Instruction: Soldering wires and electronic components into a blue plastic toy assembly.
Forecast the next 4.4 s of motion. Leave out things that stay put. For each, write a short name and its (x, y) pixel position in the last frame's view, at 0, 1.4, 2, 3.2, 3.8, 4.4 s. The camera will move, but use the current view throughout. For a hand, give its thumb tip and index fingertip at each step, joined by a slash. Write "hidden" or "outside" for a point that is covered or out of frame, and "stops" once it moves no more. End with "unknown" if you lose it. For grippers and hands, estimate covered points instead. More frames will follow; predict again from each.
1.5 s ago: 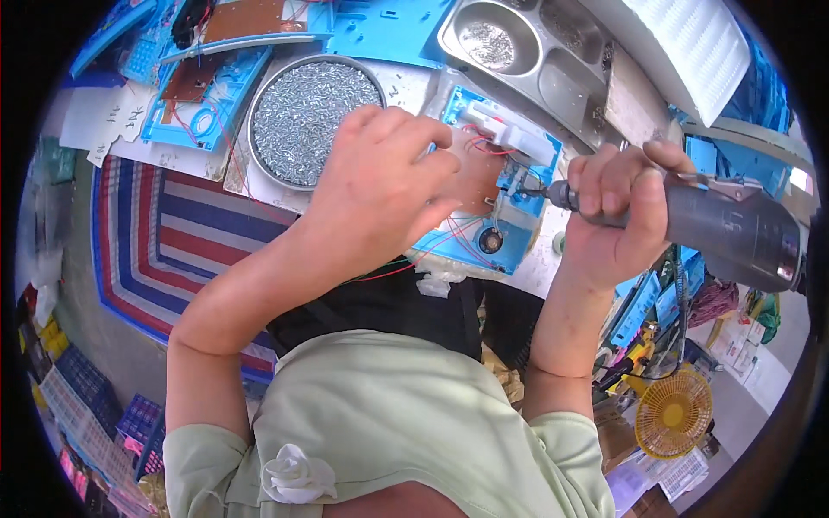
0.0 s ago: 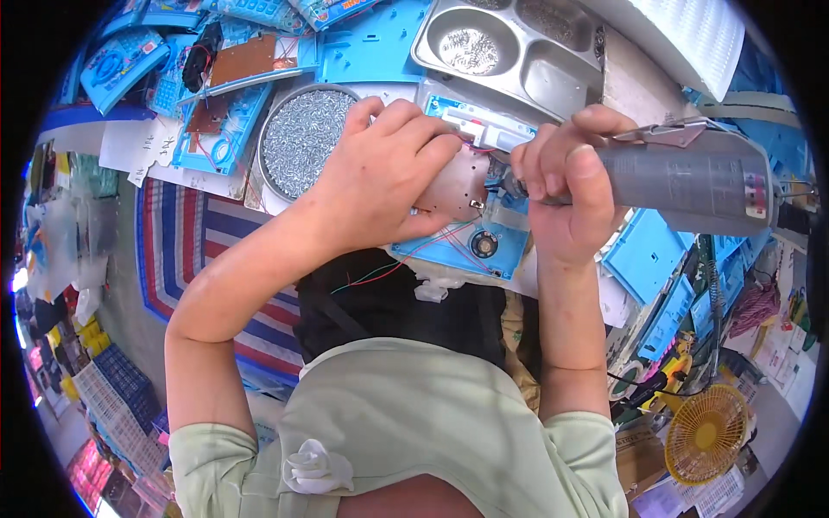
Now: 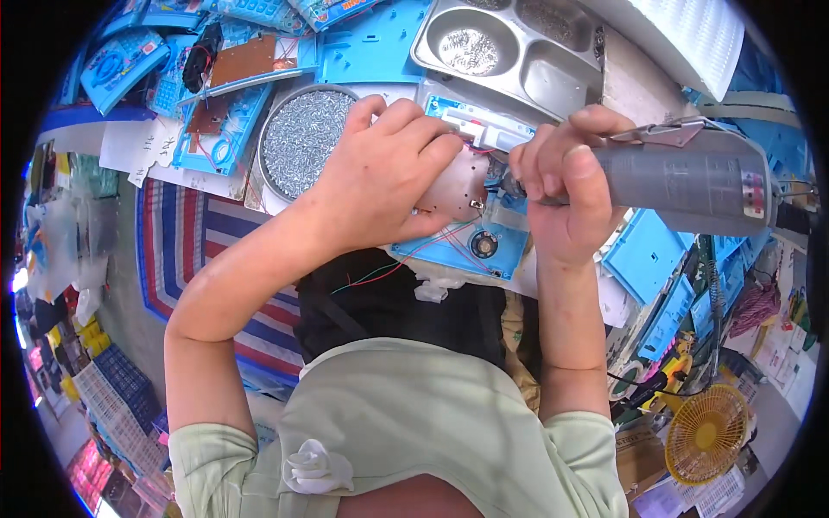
gray electric screwdriver: (654, 179) (685, 144) (684, 127) hidden hidden hidden
brown circuit board: (453, 184) (456, 202) (453, 207) (443, 199) (432, 188) (444, 188)
left hand: (433, 213)/(455, 147) (439, 228)/(472, 182) (432, 216)/(475, 184) (419, 222)/(470, 194) (399, 215)/(434, 153) (401, 222)/(423, 206)
right hand: (579, 158)/(578, 103) (608, 126)/(605, 80) (648, 86)/(654, 50) (643, 153)/(670, 130) (478, 217)/(484, 204) (488, 219)/(495, 208)

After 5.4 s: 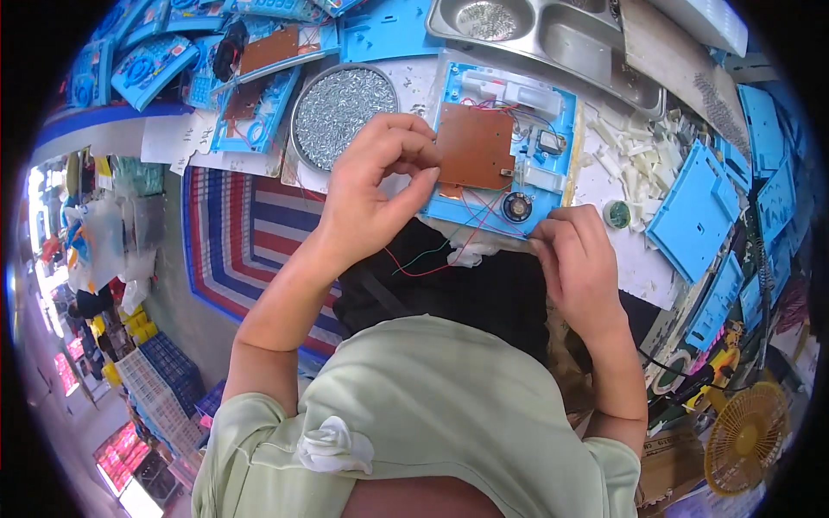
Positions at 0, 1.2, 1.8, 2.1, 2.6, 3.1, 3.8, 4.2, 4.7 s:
brown circuit board: (474, 146) (463, 149) (464, 151) (471, 151) (484, 158) (473, 159) (455, 151) (456, 157) (475, 158)
left hand: (428, 176)/(435, 158) (431, 153)/(420, 97) (433, 149)/(427, 94) (438, 153)/(442, 97) (480, 214)/(470, 107) (464, 205)/(464, 154) (456, 202)/(449, 180) (447, 202)/(453, 184) (464, 223)/(466, 179)
right hand: (534, 242)/(542, 230) (530, 246)/(540, 238) (533, 242)/(544, 230) (526, 192)/(529, 178) (520, 194)/(523, 183) (521, 196)/(535, 191) (511, 205)/(523, 195) (518, 199)/(529, 189) (504, 176)/(505, 150)

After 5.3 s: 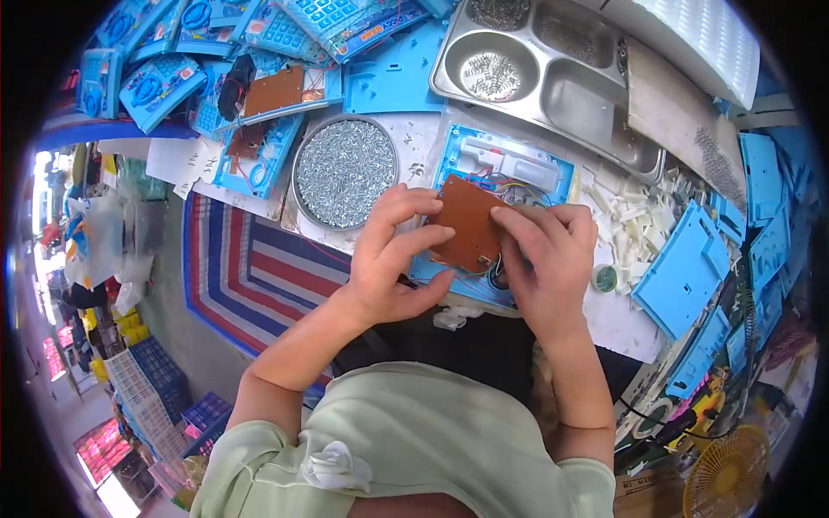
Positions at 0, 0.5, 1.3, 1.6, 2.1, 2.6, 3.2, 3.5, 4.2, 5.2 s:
brown circuit board: (466, 224) (468, 223) (478, 217) (477, 218) (459, 220) (437, 222) (449, 220) (462, 223) (477, 216) (479, 216)
left hand: (449, 269)/(450, 234) (434, 254)/(442, 244) (440, 247)/(451, 216) (471, 268)/(463, 212) (456, 266)/(448, 231) (434, 268)/(423, 244) (450, 269)/(439, 236) (456, 263)/(461, 236) (470, 264)/(470, 231) (471, 261)/(469, 209)
right hand: (507, 238)/(501, 211) (512, 234)/(506, 207) (519, 236)/(525, 212) (519, 237)/(521, 212) (510, 253)/(517, 236) (499, 275)/(501, 257) (529, 263)/(543, 252) (512, 289)/(517, 276) (513, 287)/(524, 271) (504, 275)/(515, 255)

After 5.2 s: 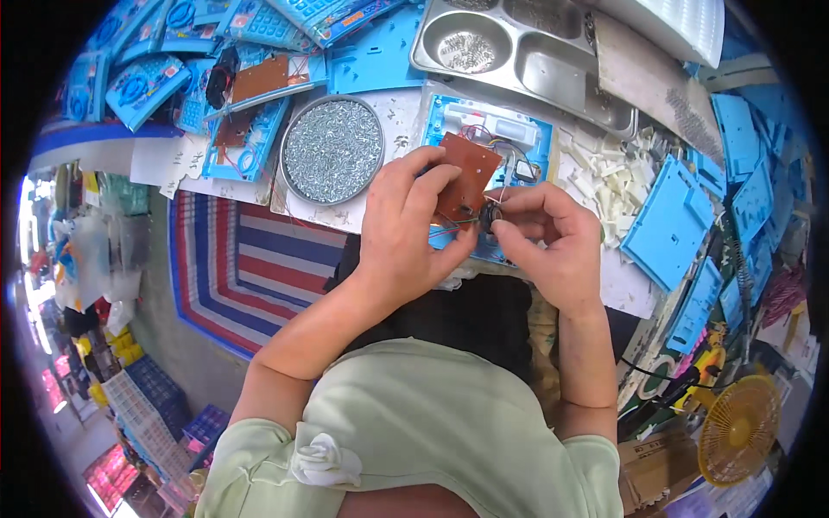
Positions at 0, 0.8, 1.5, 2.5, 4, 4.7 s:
blue plastic toy housing: (484, 177) (484, 177) (484, 177) (484, 177) (478, 180) (556, 295)
brown circuit board: (464, 177) (426, 191) (423, 192) (452, 181) (453, 181) (528, 269)
small round speaker: (491, 216) hidden hidden (512, 243) (498, 232) (524, 327)
left hand: (460, 224)/(454, 169) (432, 235)/(414, 173) (436, 239)/(405, 178) (447, 219)/(441, 150) (417, 211)/(412, 175) (468, 290)/(506, 254)
right hand: (494, 230)/(502, 210) (494, 270)/(506, 244) (485, 291)/(497, 262) (507, 251)/(517, 230) (534, 233)/(554, 186) (545, 350)/(565, 294)

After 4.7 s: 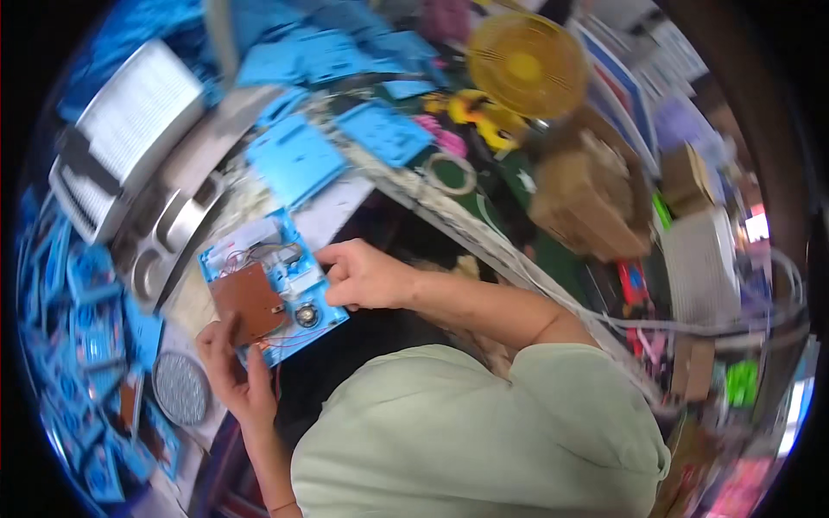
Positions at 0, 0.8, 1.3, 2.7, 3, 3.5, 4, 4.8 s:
blue plastic toy housing: (269, 287) (634, 182) hidden hidden hidden hidden hidden hidden
brown circuit board: (249, 303) (630, 164) hidden hidden hidden hidden hidden hidden
blue plastic toy housing: hidden hidden hidden (193, 341) (226, 326) (222, 308) (218, 308) (210, 314)
left hand: (252, 348)/(231, 316) (415, 338)/(425, 294) (347, 344)/(337, 316) (256, 372)/(226, 363) (272, 369)/(241, 358) (294, 357)/(248, 353) (259, 367)/(251, 363) (250, 404)/(247, 410)
right hand: (328, 303)/(298, 274) (647, 207)/(650, 212) (587, 131)/(586, 114) (200, 299)/(198, 314) (241, 281)/(251, 274) (252, 278)/(264, 273) (271, 315)/(241, 320) (255, 335)/(232, 332)

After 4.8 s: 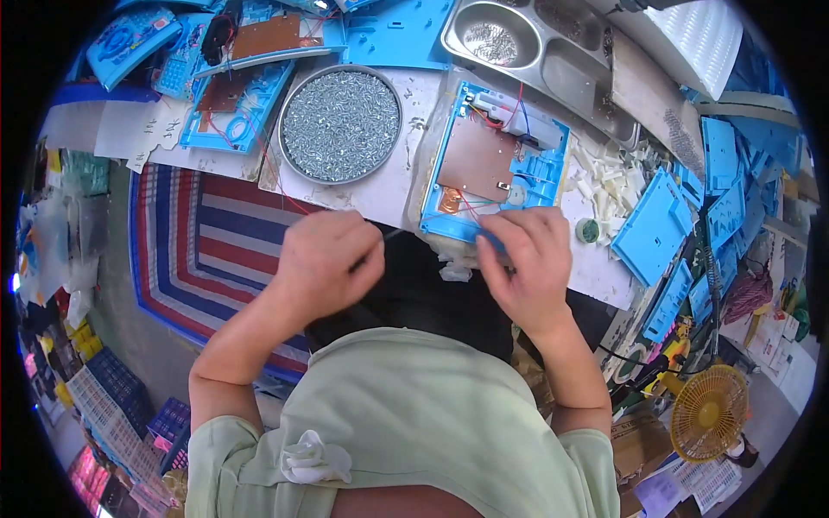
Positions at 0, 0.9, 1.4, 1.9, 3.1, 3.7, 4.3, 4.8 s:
white plastic plunger piece: hidden hidden hidden hidden (609, 244) (564, 255) (569, 258) (549, 229)
left hand: (374, 246)/(367, 248) (421, 243)/(427, 230) (420, 255)/(428, 241) (419, 253)/(441, 233) (412, 249)/(433, 231) (495, 30)/(487, 20) (507, 17)/(498, 8) (468, 161)/(476, 155)
right hand: (482, 242)/(487, 221) (580, 213)/(589, 200) unknown

